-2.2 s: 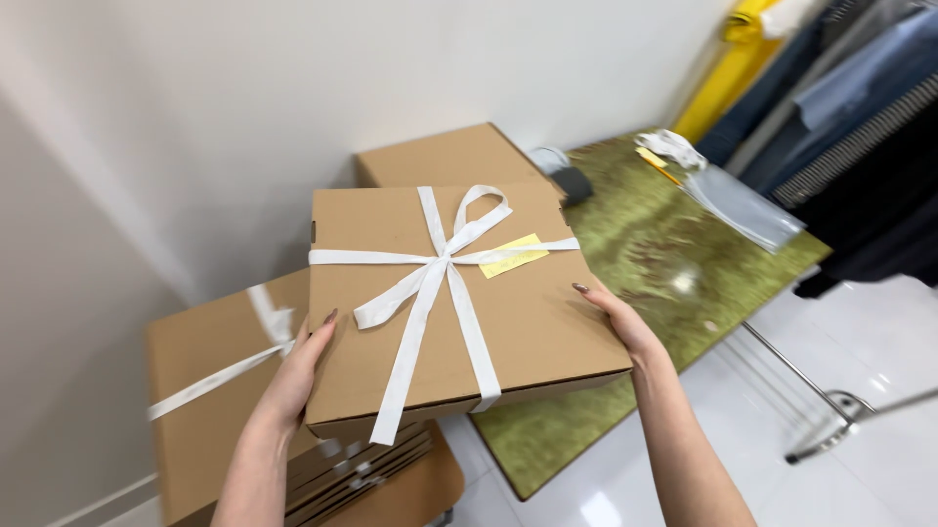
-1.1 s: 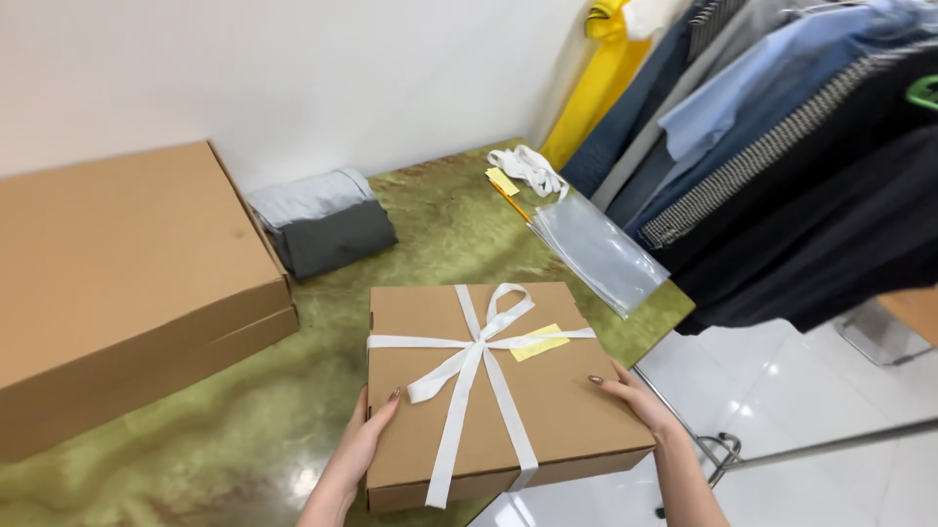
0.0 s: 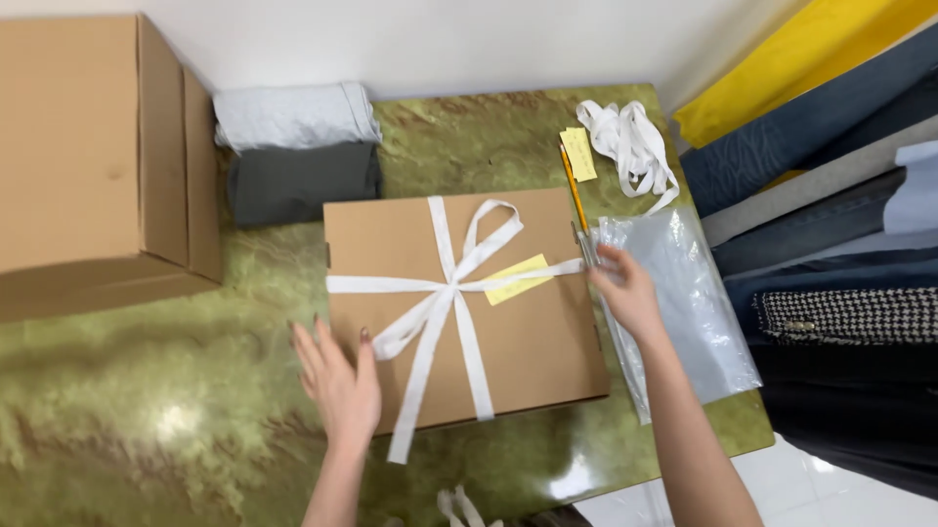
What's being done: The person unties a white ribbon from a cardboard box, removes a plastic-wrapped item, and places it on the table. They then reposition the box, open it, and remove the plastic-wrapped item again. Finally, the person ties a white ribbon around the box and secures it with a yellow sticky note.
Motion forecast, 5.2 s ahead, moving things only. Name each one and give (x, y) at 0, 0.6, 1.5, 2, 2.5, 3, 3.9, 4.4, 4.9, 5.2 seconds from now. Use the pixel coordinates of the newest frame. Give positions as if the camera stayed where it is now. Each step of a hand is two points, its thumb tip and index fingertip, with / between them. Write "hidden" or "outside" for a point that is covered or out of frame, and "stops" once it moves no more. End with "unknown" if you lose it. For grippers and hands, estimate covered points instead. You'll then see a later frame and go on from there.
flat brown cardboard box: (462, 305) (475, 301) (477, 298) (481, 293) (473, 299) (459, 298) (446, 319) (457, 326) stops
long white ribbon: (450, 287) (458, 284) (458, 284) (458, 284) (458, 284) (451, 281) (455, 298) (449, 306) stops
yellow sticky note: (516, 278) (524, 276) (604, 154) (586, 151) (579, 156) stops
left hand: (362, 338)/(317, 321) (534, 317)/(514, 287) (517, 276)/(500, 239) (519, 272)/(502, 235) (431, 296)/(417, 271) (414, 334)/(411, 307) (397, 343)/(392, 318) (457, 357)/(457, 372) (432, 456)/(438, 474) (429, 349)/(446, 370)
right hand: (590, 271)/(596, 249) (537, 265)/(540, 256) (618, 162)/(619, 163) (598, 159)/(605, 158) (544, 272)/(540, 263) (450, 308)/(462, 309) (448, 348)/(443, 347) (410, 475)/(408, 477) (421, 343)/(419, 362) (408, 429)/(414, 452)

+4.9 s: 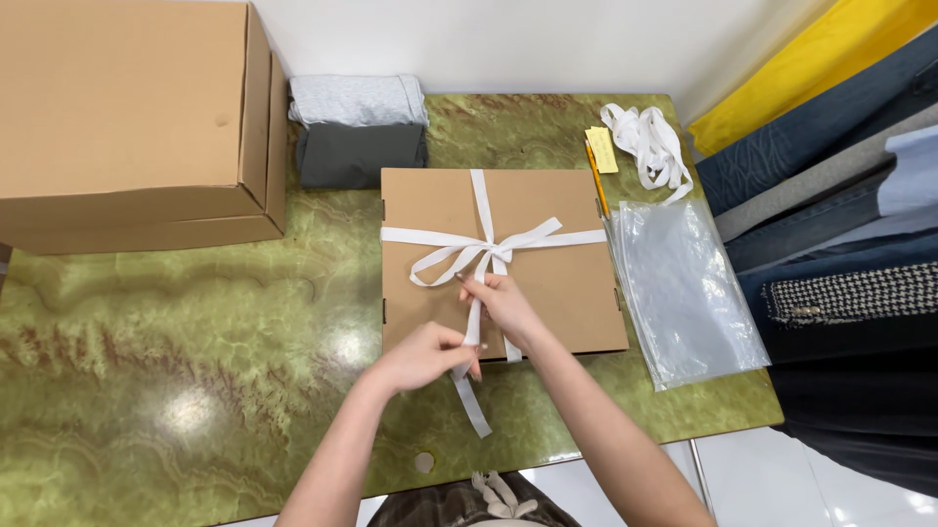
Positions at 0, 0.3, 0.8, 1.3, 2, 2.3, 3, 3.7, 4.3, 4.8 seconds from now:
left hand: (475, 357)/(479, 374) (473, 275)/(484, 303) (463, 310)/(466, 327) (456, 321)/(458, 344) (463, 282)/(428, 252) (469, 288)/(463, 284) (455, 269)/(450, 281) (470, 266)/(465, 271) (455, 236)/(452, 245) (477, 258)/(479, 246)
right hand: (462, 279)/(460, 295) (453, 339)/(456, 360) (503, 286)/(504, 294) (505, 269)/(506, 266) (474, 358)/(467, 348) (492, 285)/(491, 247) (619, 130)/(623, 140) (500, 260)/(496, 244) stops

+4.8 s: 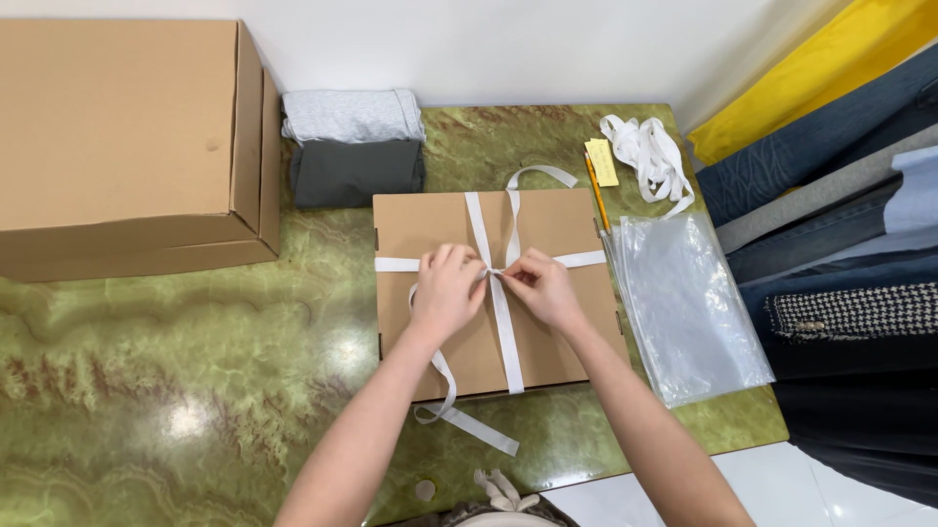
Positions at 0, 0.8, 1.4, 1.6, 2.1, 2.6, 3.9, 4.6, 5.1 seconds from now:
right hand: (505, 281)/(503, 277) (499, 304)/(495, 303) (503, 286)/(502, 281) (502, 288)/(502, 284) (503, 290)/(501, 284) (504, 292)/(503, 287) (494, 292)/(495, 291) (494, 290)/(491, 283) (492, 290)/(495, 290)

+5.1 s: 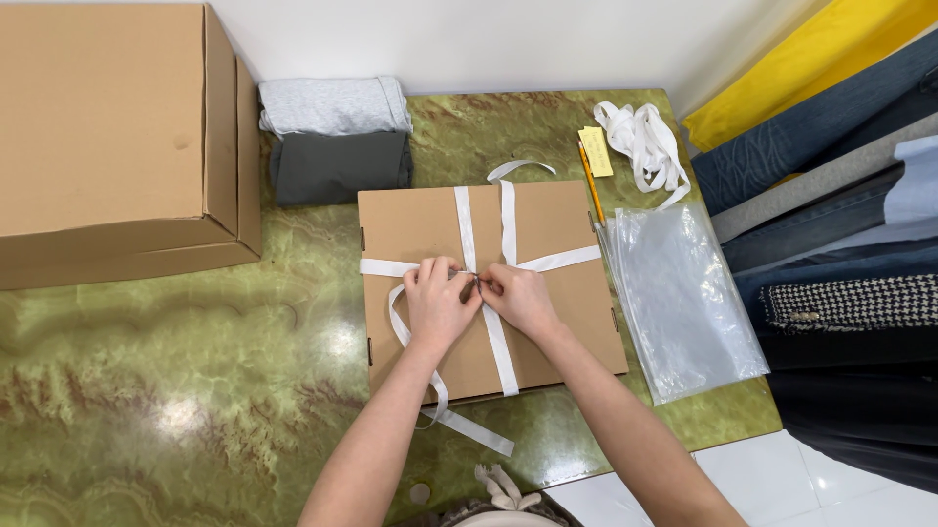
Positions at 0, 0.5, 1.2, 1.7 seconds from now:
right hand: (484, 286)/(487, 285) (484, 288)/(486, 287) (486, 286)/(485, 285) (508, 282)/(507, 283)

